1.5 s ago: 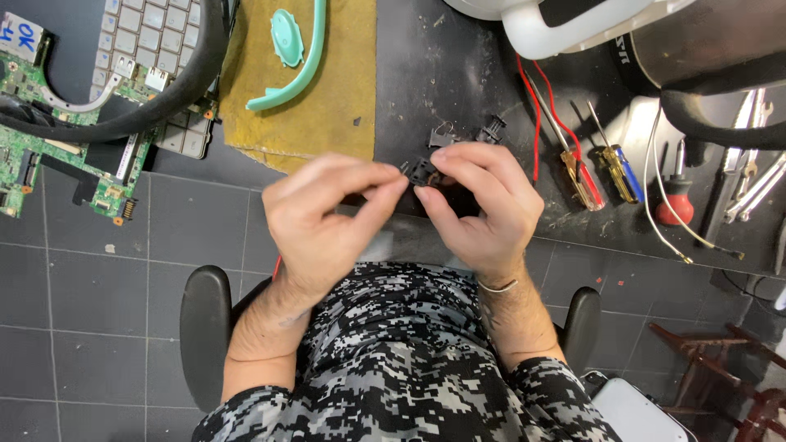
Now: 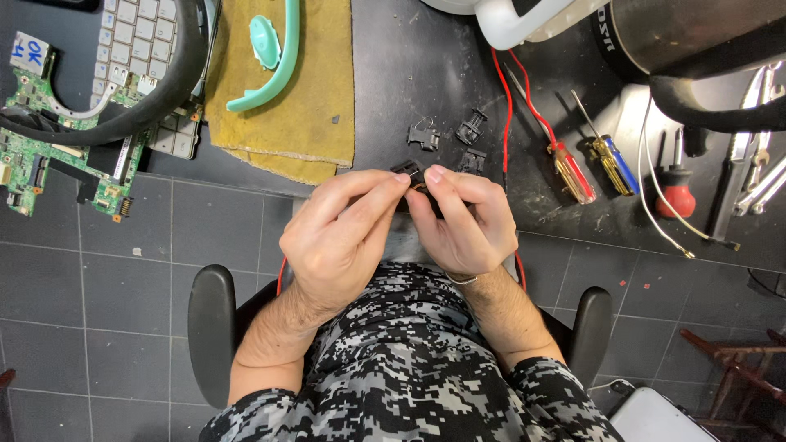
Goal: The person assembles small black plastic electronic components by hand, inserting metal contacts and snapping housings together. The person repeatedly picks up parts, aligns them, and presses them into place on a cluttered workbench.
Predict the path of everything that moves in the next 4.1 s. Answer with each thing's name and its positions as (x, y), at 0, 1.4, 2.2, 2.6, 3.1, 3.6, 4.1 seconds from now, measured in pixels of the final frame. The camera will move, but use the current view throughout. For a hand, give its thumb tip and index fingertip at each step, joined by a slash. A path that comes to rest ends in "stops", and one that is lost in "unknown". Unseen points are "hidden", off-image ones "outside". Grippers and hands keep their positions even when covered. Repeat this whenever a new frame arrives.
black plastic switch body with metal contacts: (411, 174) (403, 171) (393, 143) (412, 146) (440, 170) (425, 171) (417, 158)
small curved metal spring clip: hidden hidden hidden (395, 160) (398, 177) (385, 196) hidden
left hand: (394, 186)/(403, 181) (388, 159)/(413, 151) (370, 140)/(382, 126) (362, 132)/(368, 116) (392, 202)/(390, 190) (377, 203)/(384, 201) (398, 156)/(397, 155)
right hand: (416, 184)/(432, 175) (404, 172)/(413, 163) (399, 152)/(406, 131) (415, 152)/(426, 140) (429, 169)/(449, 161) (421, 171)/(434, 163) (415, 174)/(432, 166)

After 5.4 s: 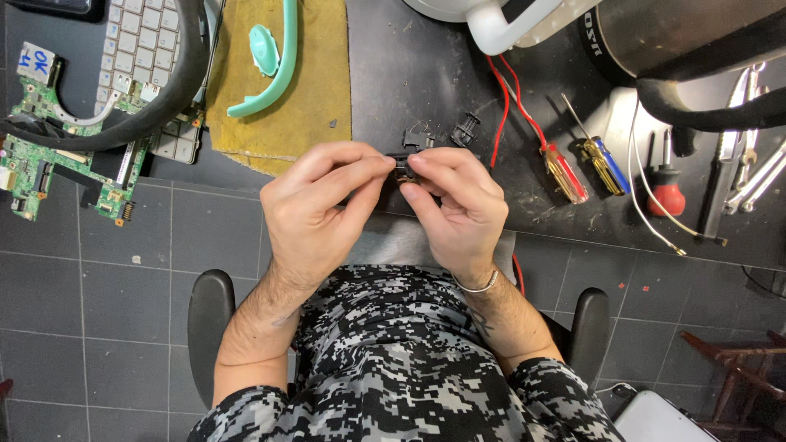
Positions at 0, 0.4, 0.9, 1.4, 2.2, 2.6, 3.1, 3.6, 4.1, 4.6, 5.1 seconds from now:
black plastic switch body with metal contacts: (404, 168) (403, 172) (398, 174) (396, 175) (345, 178) (342, 178) (341, 176) (338, 173) (337, 166) stops
left hand: (379, 161)/(389, 167) (381, 163)/(389, 168) (378, 166)/(383, 171) (372, 166)/(384, 171) (321, 173)/(337, 163) (320, 178)/(335, 166) (323, 178)/(330, 167) (319, 176)/(326, 164) stops
right hand: (405, 179)/(416, 156) (401, 183)/(415, 162) (396, 180)/(408, 177) (392, 184)/(405, 165) (359, 180)/(342, 163) (359, 177)/(340, 164) (363, 179)/(343, 163) (359, 173)/(338, 158) (353, 163)/(344, 145) (405, 171)/(405, 159) (415, 155)/(412, 139)

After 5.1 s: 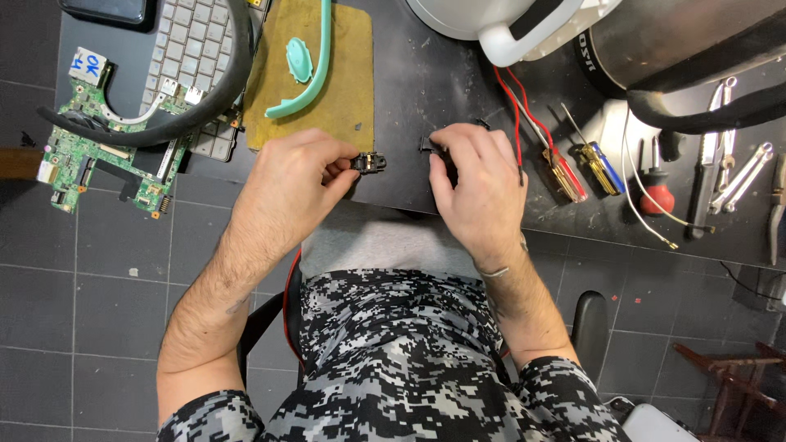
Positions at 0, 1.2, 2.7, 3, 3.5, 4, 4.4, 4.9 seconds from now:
black plastic switch cover: (429, 145) (377, 169) (358, 162) stops
right hand: (437, 154)/(436, 139) (381, 183)/(381, 155) (368, 165)/(360, 161) (366, 167)/(361, 168) (362, 167)/(360, 166) (364, 167)/(364, 167) stops

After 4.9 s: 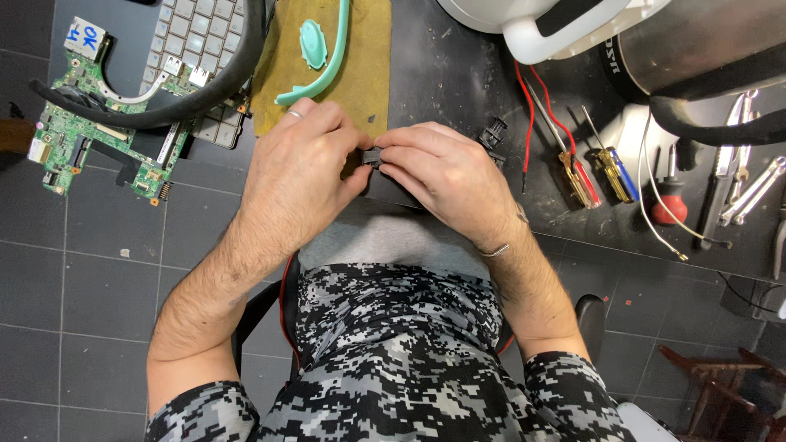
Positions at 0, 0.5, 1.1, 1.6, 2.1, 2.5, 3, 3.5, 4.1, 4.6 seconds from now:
left hand: (363, 167)/(361, 149) (365, 165)/(361, 150) (366, 167)/(360, 151) (363, 168)/(360, 149) (369, 167)/(359, 154) (358, 168)/(353, 153) (366, 159)/(361, 145) (367, 159)/(362, 144) (370, 163)/(370, 141) (370, 162)/(373, 139)

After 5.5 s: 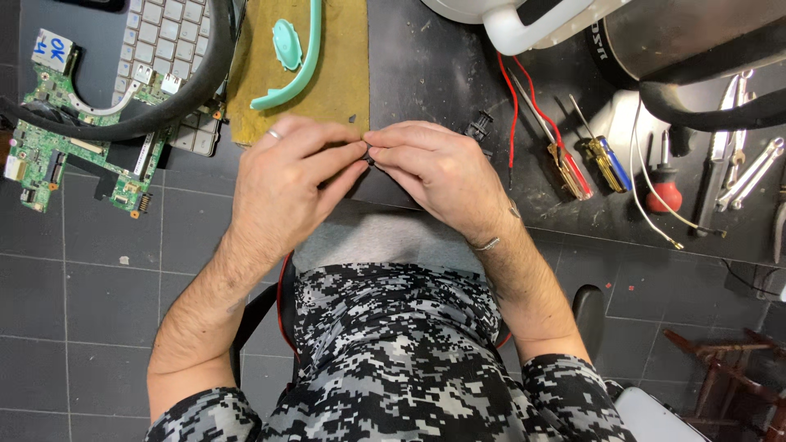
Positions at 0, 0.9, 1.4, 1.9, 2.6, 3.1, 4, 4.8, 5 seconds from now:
black plastic switch body with metal contacts: (368, 157) (370, 158) (374, 162) (412, 172) (423, 173) (423, 178) (421, 150) (421, 173) (424, 179)
black plastic switch cover: (368, 152) (370, 153) (375, 155) (414, 166) (423, 165) (424, 170) (421, 142) (421, 162) (423, 168)
left hand: (367, 157)/(366, 147) (359, 166)/(363, 147) (368, 166)/(368, 154) (405, 166)/(410, 159) (408, 164)/(412, 159) (412, 168)/(413, 156) (402, 142)/(404, 136) (408, 171)/(401, 174) (406, 177)/(399, 179)
right hand: (374, 161)/(370, 155) (382, 156)/(372, 157) (380, 163)/(369, 141) (407, 168)/(411, 151) (420, 166)/(431, 150) (423, 170)/(434, 165) (439, 154)/(450, 151) (442, 169)/(447, 182) (444, 173)/(449, 185)

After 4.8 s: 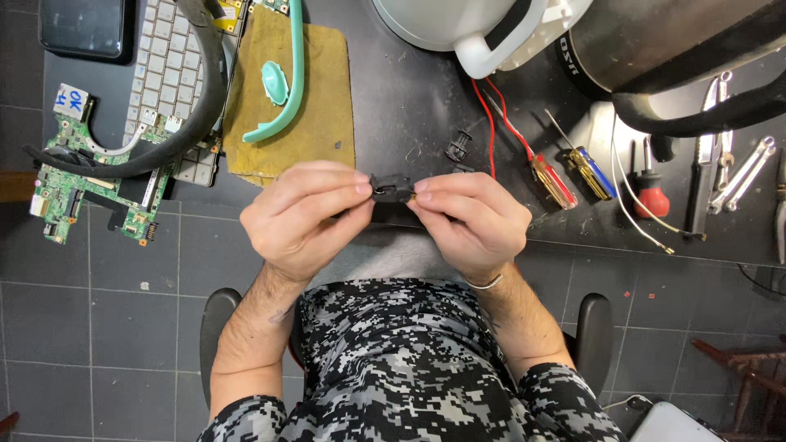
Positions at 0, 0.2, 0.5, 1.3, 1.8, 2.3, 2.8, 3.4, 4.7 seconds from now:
black plastic switch body with metal contacts: (392, 192) (394, 197) (395, 199) (397, 212) (396, 213) (396, 208) (398, 213) stops
black plastic switch cover: (391, 182) (393, 187) (392, 189) (394, 201) (395, 204) (394, 198) (396, 203) (395, 207) (400, 210)
left hand: (378, 191)/(370, 194) (377, 196)/(368, 199) (371, 197)/(371, 208) (381, 213)/(372, 216) (366, 202)/(372, 207) (382, 207)/(370, 206) (386, 213)/(373, 212) (383, 216)/(373, 216) (377, 205)/(372, 214)
right hand: (413, 187)/(418, 199) (415, 190)/(420, 202) (419, 190)/(420, 193) (419, 206)/(440, 214) (417, 204)/(439, 204) (415, 208)/(441, 214) (421, 212)/(446, 221) (419, 209)/(435, 207) (419, 220)/(425, 206)

